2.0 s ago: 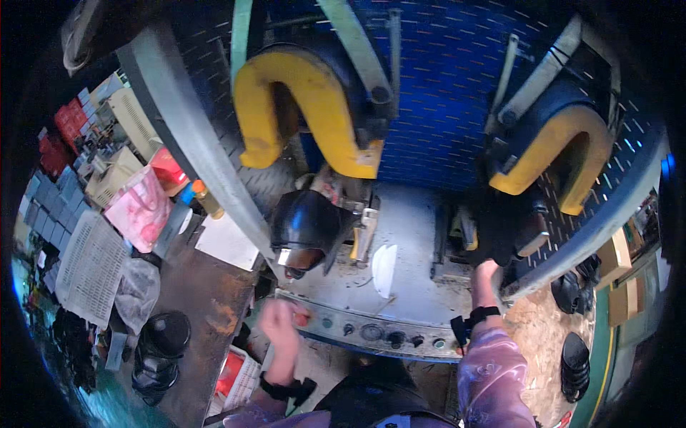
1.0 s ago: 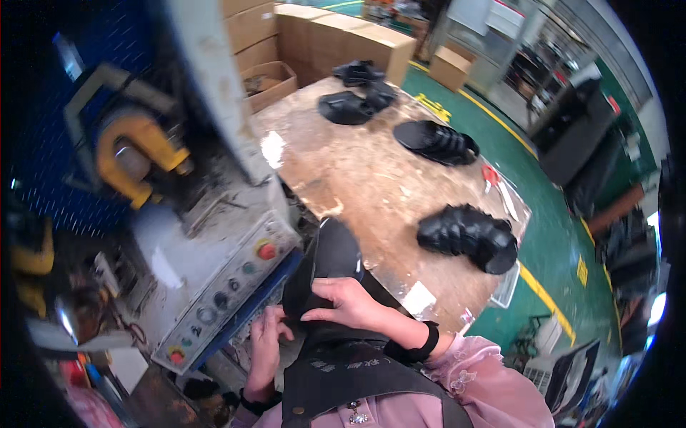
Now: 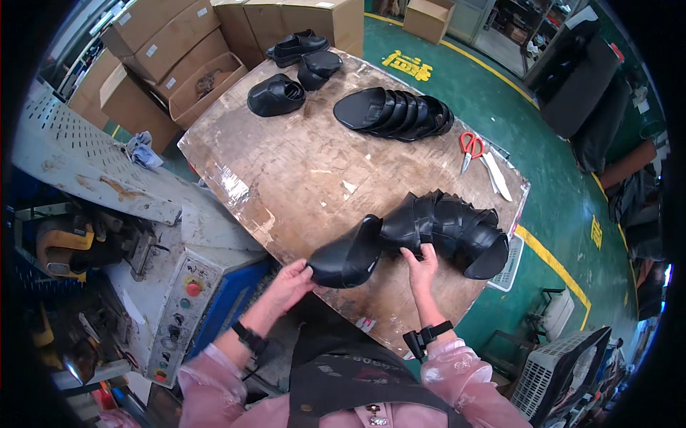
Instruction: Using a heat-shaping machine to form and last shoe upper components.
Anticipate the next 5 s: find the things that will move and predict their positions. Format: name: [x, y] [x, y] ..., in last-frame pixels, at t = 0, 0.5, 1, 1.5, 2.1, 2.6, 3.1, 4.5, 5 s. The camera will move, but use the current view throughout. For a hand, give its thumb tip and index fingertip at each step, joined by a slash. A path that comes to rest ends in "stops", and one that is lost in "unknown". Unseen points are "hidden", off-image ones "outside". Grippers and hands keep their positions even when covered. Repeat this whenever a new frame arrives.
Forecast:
black leather shoe upper: [347, 257] [389, 231] hidden hidden hidden hidden hidden hidden hidden
black leather shoe upper: outside outside outside outside outside outside [137, 385] [101, 357] [116, 295]
left hand: [310, 270]/[318, 266] [372, 236]/[376, 236] [320, 308]/[327, 304] outside outside outside [163, 409]/[163, 406] [70, 376]/[67, 355] [94, 396]/[87, 380]
right hand: [403, 250]/[414, 253] [401, 255]/[412, 256] [428, 246]/[434, 239] [205, 373]/[200, 374] outside outside [170, 404]/[163, 389] [119, 326]/[120, 320] [126, 303]/[126, 297]

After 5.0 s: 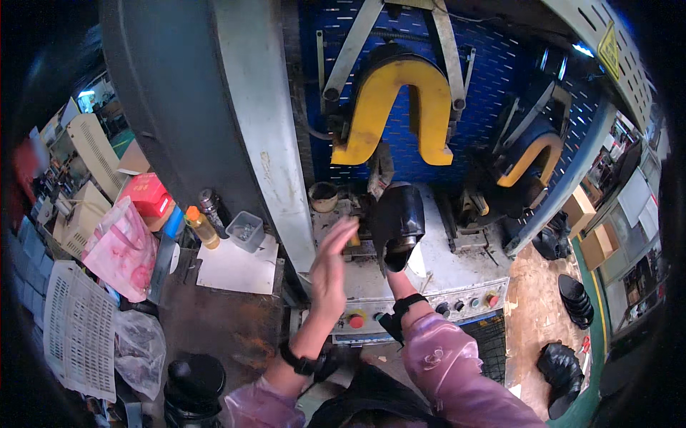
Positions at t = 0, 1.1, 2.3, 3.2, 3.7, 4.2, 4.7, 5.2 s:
black leather shoe upper: [517, 199] [517, 199] [562, 328] [550, 352] [536, 355] hidden hidden hidden
black leather shoe upper: [397, 223] [377, 216] stops
black leather shoe upper: [195, 377] [195, 377] [195, 377] [195, 377] [195, 377] [195, 377] [199, 382] [287, 356]
left hand: [339, 254]/[355, 230] [380, 310]/[388, 311] [536, 329]/[537, 331] [544, 344]/[543, 348] [524, 349]/[517, 350] [350, 381]/[351, 374] [185, 390]/[169, 379] [264, 370]/[249, 350]
right hand: [395, 237]/[390, 232] [373, 226]/[367, 230] [545, 351]/[550, 345] [547, 372]/[551, 372] [544, 368]/[548, 370] [489, 350]/[488, 344] [293, 390]/[288, 386] [298, 392]/[295, 386]

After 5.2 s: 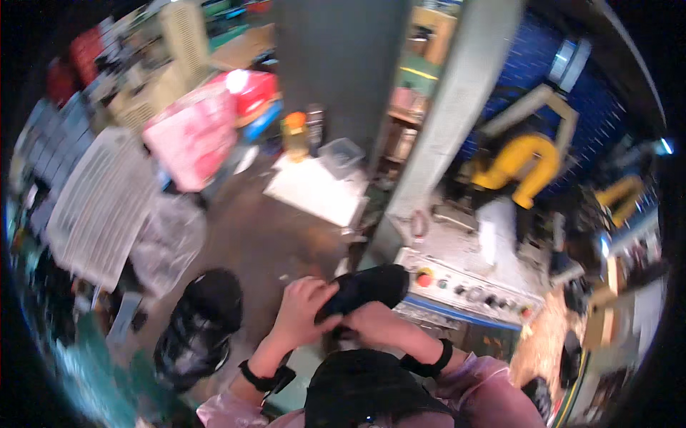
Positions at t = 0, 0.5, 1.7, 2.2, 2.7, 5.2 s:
black leather shoe upper: [495, 199] [495, 199] [495, 199] [495, 199] [495, 199] [535, 365]
black leather shoe upper: [364, 291] [502, 317] [578, 257] [575, 268] [563, 260] [567, 242]
left hand: [333, 300]/[329, 274] [465, 354]/[462, 342] [582, 217]/[581, 222] [610, 218]/[597, 230] [612, 251]/[603, 245] [528, 361]/[530, 361]
right hand: [348, 333]/[347, 326] [478, 363]/[479, 348] [592, 230]/[589, 231] [586, 254]/[578, 249] [539, 268]/[533, 262] [523, 394]/[523, 398]

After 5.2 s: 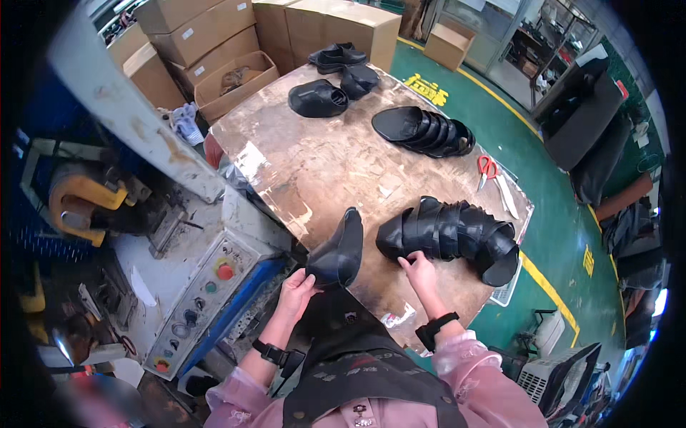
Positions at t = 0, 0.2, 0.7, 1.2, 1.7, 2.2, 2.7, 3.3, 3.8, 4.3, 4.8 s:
black leather shoe upper: [339, 255] [360, 251] [395, 226] [383, 239] stops
black leather shoe upper: outside outside outside outside outside outside outside [143, 368] [82, 385] [80, 356] [83, 361]
left hand: [311, 279]/[315, 273] [329, 272]/[334, 267] [381, 234]/[384, 233] [349, 270]/[349, 265] outside outside outside [183, 388]/[179, 384] [116, 390]/[108, 381] [55, 314]/[57, 308] [46, 325]/[57, 309]
right hand: [397, 260]/[409, 256] [400, 258]/[405, 262] [415, 254]/[419, 257] [418, 258]/[416, 249] [238, 344]/[235, 343] outside outside/[167, 427] [184, 381]/[182, 366] [114, 379]/[106, 367] [61, 294]/[65, 298] [121, 308]/[122, 309]

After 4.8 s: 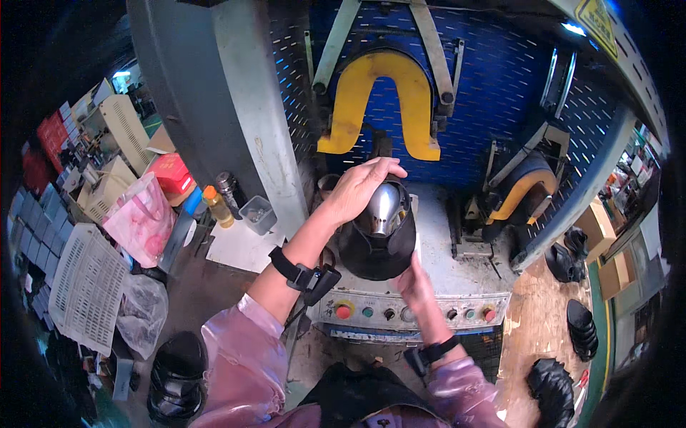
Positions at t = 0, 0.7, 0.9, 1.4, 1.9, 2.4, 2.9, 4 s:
black leather shoe upper: [514, 214] [514, 214] [514, 214] [514, 214] [514, 214] [514, 214] [545, 330] [533, 360]
black leather shoe upper: [376, 241] [395, 218] [396, 220] [377, 194] [417, 194] [392, 213] [392, 213] hidden
left hand: [386, 159]/[402, 175] [358, 231]/[380, 209] [328, 268]/[352, 263] [307, 299]/[322, 304] [327, 317]/[344, 325] [504, 273]/[508, 250] [519, 330]/[542, 311] [519, 354]/[521, 357]
right hand: [415, 252]/[397, 248] [405, 225]/[401, 212] [402, 240]/[399, 231] [375, 228]/[378, 227] [412, 212]/[412, 214] [460, 298]/[452, 298] [555, 329]/[547, 315] [528, 385]/[533, 390]

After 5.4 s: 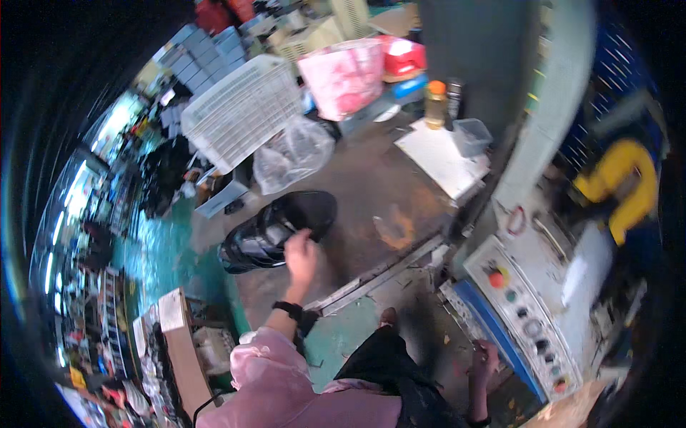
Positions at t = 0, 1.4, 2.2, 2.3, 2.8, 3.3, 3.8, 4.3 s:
black leather shoe upper: [305, 216] [358, 216] [388, 201] [387, 196] [484, 261] [553, 343] [593, 373] [605, 391]
stack of flat black shoe uppers: [277, 232] [315, 243] [331, 228] stops
left hand: [311, 243]/[308, 233] [255, 254]/[244, 247] [362, 234]/[369, 214] [370, 220]/[372, 193] [441, 299]/[445, 281] [503, 365]/[509, 355] [555, 375]/[564, 379] [572, 391]/[581, 398]
right hand: [478, 351]/[479, 344] [349, 234]/[348, 240] [376, 210]/[384, 216] [388, 206]/[394, 210] [446, 314]/[458, 307] [507, 371]/[514, 373] [546, 404]/[557, 400] [566, 416]/[584, 403]

